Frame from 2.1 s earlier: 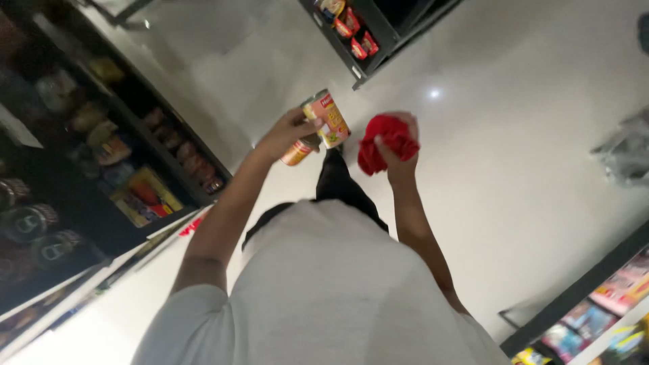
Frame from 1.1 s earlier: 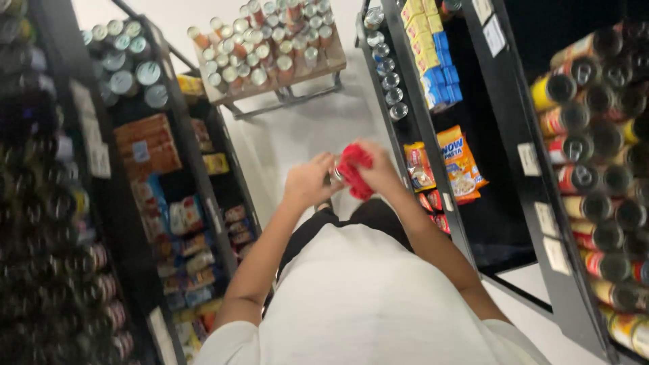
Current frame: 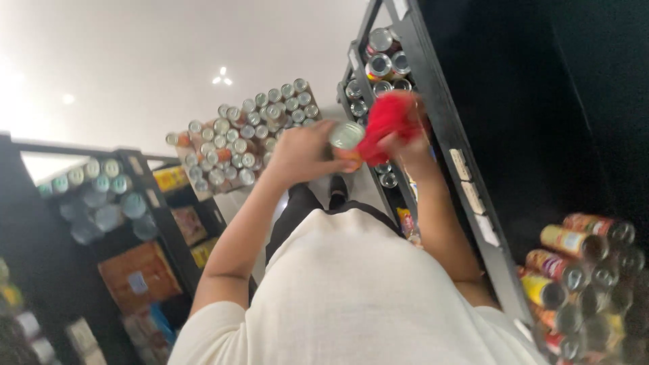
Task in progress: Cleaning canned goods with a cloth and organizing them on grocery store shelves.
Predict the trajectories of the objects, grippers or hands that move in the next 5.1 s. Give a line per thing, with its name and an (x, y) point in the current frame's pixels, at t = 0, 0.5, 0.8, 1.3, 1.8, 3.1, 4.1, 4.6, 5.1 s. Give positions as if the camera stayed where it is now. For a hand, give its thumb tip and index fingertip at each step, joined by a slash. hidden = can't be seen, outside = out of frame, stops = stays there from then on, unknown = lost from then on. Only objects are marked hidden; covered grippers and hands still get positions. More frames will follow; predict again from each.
red cloth: (389, 126) (388, 108) (405, 97) (448, 56) outside (364, 53) (409, 171) (417, 216) (359, 207)
orange Holiday can: (347, 143) (359, 111) (385, 81) (437, 29) outside (422, 1) (422, 1) (422, 1) hidden
orange Holiday can: (323, 179) (341, 125) (354, 89) hidden hidden (349, 90) (378, 158) (383, 214) (346, 227)
left hand: (348, 167)/(333, 127) (345, 132)/(354, 91) (374, 96)/(393, 54) (411, 57)/(441, 3) outside (335, 21)/(371, 43) (388, 124)/(409, 134) (410, 211)/(429, 182) (359, 252)/(348, 209)
right hand: (385, 142)/(388, 114) (371, 87)/(384, 87) (365, 106)/(409, 53) (418, 42)/(451, 22) outside (340, 36)/(353, 29) (407, 151)/(429, 137) (419, 198)/(426, 201) (350, 196)/(356, 186)

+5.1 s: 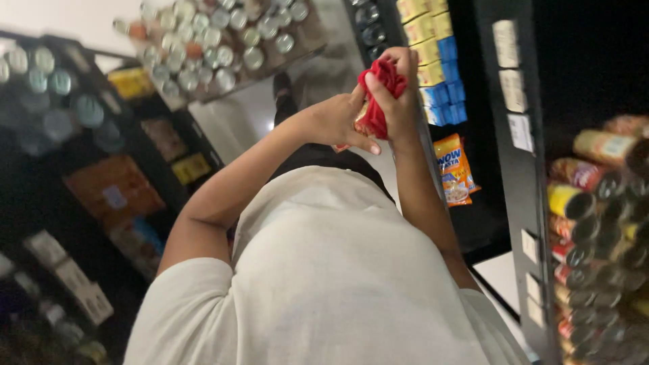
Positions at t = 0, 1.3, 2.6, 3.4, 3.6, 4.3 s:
red cloth: (381, 94) (308, 42) (297, 168) (275, 88) (271, 76) (267, 54)
left hand: (376, 153)/(362, 101) (280, 76)/(270, 68) (296, 167)/(283, 162) (272, 83)/(261, 89) (269, 71)/(257, 78) (265, 50)/(253, 59)
right hand: (371, 78)/(379, 64) (308, 40)/(311, 18) (295, 149)/(289, 153) (297, 26)/(299, 21) (289, 26)/(295, 17) (281, 19)/(276, 3)

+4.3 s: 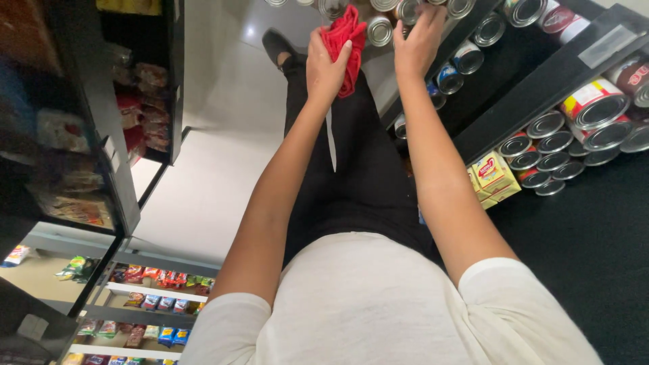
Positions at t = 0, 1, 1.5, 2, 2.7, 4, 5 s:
red cloth: (346, 48) (355, 46) (381, 24) (357, 40) (373, 31) outside outside
yellow and red labelled can: (410, 12) (414, 29) (422, 43) (425, 19) (413, 15) hidden hidden
left hand: (348, 44)/(325, 28) (357, 45)/(332, 30) (385, 21)/(361, 8) (360, 39)/(336, 29) (373, 31)/(352, 16) outside outside
right hand: (401, 21)/(418, 8) (401, 55)/(423, 28) (412, 70)/(439, 41) (414, 32)/(440, 10) (402, 32)/outside (341, 3)/outside outside

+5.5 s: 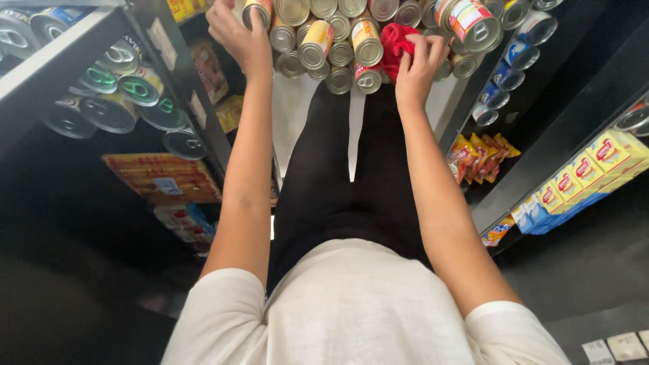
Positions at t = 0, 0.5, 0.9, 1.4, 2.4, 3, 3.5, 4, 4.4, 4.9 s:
red cloth: (398, 48) (410, 49) (413, 56) (416, 83) (513, 337) outside outside outside outside outside
teal and orange twin pack of cans: hidden (256, 50) (256, 49) (255, 80) (474, 334) outside outside outside outside outside
left hand: (253, 11)/(232, 0) (270, 47)/(248, 43) (273, 58)/(246, 49) (260, 88)/(242, 86) (475, 361)/(475, 309) outside/(533, 364) outside outside outside outside
right hand: (406, 56)/(405, 37) (420, 67)/(420, 45) (424, 75)/(424, 52) (433, 92)/(441, 73) (533, 348)/(535, 314) outside outside outside outside outside/(588, 358)

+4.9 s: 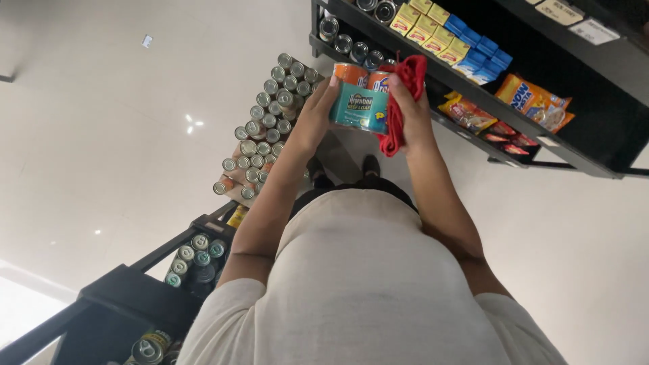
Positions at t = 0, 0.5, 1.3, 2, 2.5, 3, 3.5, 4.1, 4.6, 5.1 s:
red cloth: (403, 99) (414, 109) (387, 79) (475, 33) (499, 21) (513, 43) (535, 15) outside (563, 14) outside
teal and orange twin pack of cans: (361, 98) (361, 116) (371, 96) outside (436, 37) (483, 38) (442, 71) (490, 37) outside outside
left hand: (340, 77)/(351, 74) (328, 102)/(340, 93) (383, 120)/(375, 80) outside (430, 6)/outside (463, 81)/outside (462, 53)/(468, 22) (488, 78)/outside outside outside
right hand: (392, 77)/(399, 71) (406, 96)/(415, 88) (390, 78)/(394, 47) (456, 37)/outside (468, 7)/outside (520, 22)/(511, 7) outside outside (536, 19)/outside outside

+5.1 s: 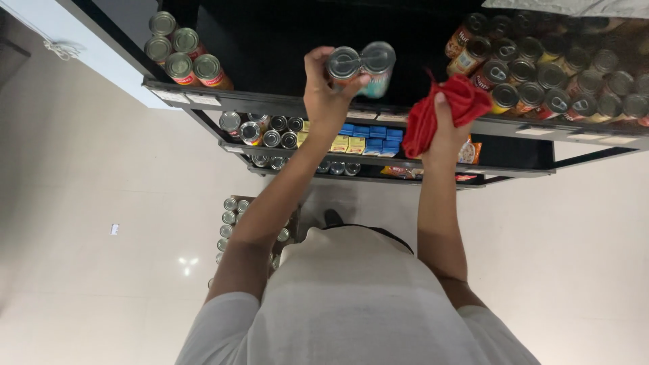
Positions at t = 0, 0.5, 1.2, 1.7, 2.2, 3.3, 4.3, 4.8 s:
red cloth: (442, 112) (424, 118) (392, 133) (372, 146) (352, 148) (346, 145) (363, 130) (336, 164)
teal and orange twin pack of cans: (361, 69) (380, 86) (379, 86) (379, 86) (379, 86) (379, 86) (346, 87) (344, 88)
cream price tag: (356, 119) (356, 119) (356, 119) (353, 117) (254, 103) (246, 108) stops
cream price tag: (392, 120) (392, 120) (392, 120) (380, 117) (349, 114) (279, 109) (273, 113) (273, 113)
left hand: (367, 82)/(333, 51) (378, 100)/(364, 63) (323, 127)/(313, 111) (343, 118)/(331, 116) (263, 112)/(234, 121) (304, 136)/(301, 115) (332, 99)/(323, 79) (305, 180)/(294, 166)
right hand: (439, 99)/(455, 87) (412, 113)/(433, 101) (382, 133)/(403, 113) (362, 144)/(387, 113) (343, 146)/(363, 113) (332, 145)/(354, 114) (348, 131)/(368, 90) (320, 163)/(329, 147)

